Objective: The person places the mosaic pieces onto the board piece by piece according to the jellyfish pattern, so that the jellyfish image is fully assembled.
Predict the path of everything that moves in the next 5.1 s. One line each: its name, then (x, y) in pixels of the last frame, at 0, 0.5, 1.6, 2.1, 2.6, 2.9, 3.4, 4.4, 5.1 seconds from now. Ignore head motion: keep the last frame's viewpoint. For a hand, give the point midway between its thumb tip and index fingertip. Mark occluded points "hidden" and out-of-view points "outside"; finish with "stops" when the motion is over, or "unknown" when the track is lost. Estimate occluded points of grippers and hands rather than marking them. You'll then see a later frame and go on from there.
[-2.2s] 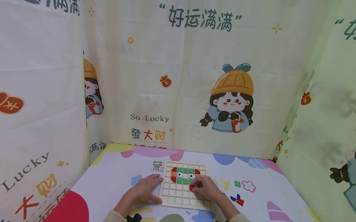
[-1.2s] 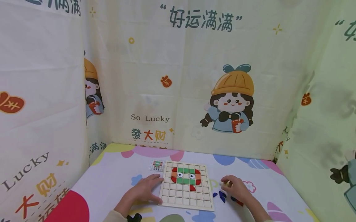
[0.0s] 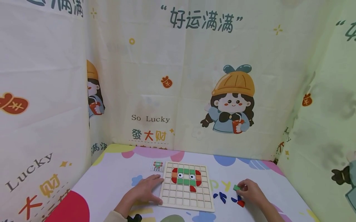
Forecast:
green square tile: (237, 188) (226, 187) (198, 187) (191, 187) (186, 188) stops
red quarter-circle tile: (241, 204) (241, 204) (241, 204) (241, 204) (241, 204) (241, 204) (241, 203) (241, 203) (236, 198)
right hand: (238, 192) (228, 191) (198, 191) (192, 191) (187, 193) (190, 191) (208, 191) (242, 205) (236, 202)

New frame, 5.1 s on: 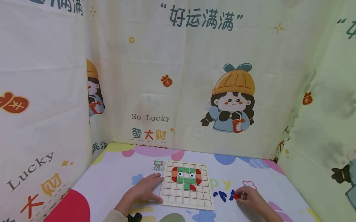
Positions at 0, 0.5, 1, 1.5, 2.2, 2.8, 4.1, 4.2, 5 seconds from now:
red quarter-circle tile: (236, 197) (225, 192) (213, 188) (200, 186) (183, 186) stops
right hand: (236, 201) (225, 196) (215, 191) (201, 189) (184, 190) (180, 191) (208, 186) (211, 186) (227, 193)

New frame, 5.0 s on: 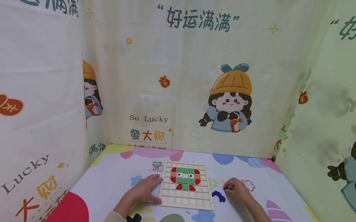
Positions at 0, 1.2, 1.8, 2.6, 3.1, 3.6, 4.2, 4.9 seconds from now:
dark blue tentacle tile: (226, 187) (222, 188) (206, 189) (194, 193) stops
right hand: (226, 193) (221, 192) (204, 193) (191, 198) (194, 196) (214, 194) (216, 196) (212, 197)

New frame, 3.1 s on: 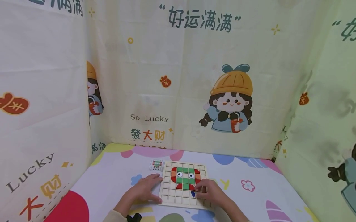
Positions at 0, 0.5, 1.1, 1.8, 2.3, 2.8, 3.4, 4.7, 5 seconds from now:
dark blue tentacle tile: hidden (218, 194) (218, 194) (213, 193) (211, 194) (210, 194) (204, 197) (194, 201) (194, 201)
right hand: (194, 196) (214, 194) (216, 196) (212, 197) (210, 198) (209, 198) (202, 201) (193, 203) (191, 198)

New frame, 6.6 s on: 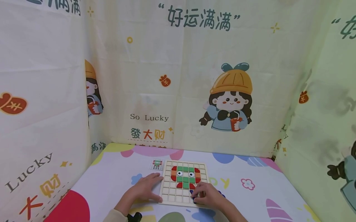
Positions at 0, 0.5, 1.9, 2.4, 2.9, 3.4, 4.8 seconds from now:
dark blue tentacle tile: hidden hidden hidden (215, 192) (216, 190) (214, 190) (200, 190)
right hand: (192, 202) (191, 196) (208, 191) (218, 195) (213, 195) (214, 195) (198, 195)

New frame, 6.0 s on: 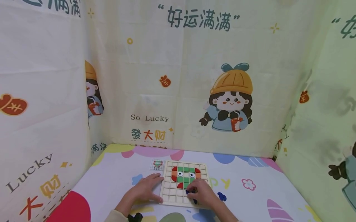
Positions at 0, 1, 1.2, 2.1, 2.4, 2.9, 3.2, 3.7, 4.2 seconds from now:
dark blue tentacle tile: (220, 195) (220, 195) (220, 195) (221, 196) (219, 196) (214, 195) (214, 195) (213, 191) (216, 187)
right hand: (185, 197) (209, 192) (217, 194) (219, 201) (219, 200) (214, 199) (213, 200) (213, 196) (216, 192)

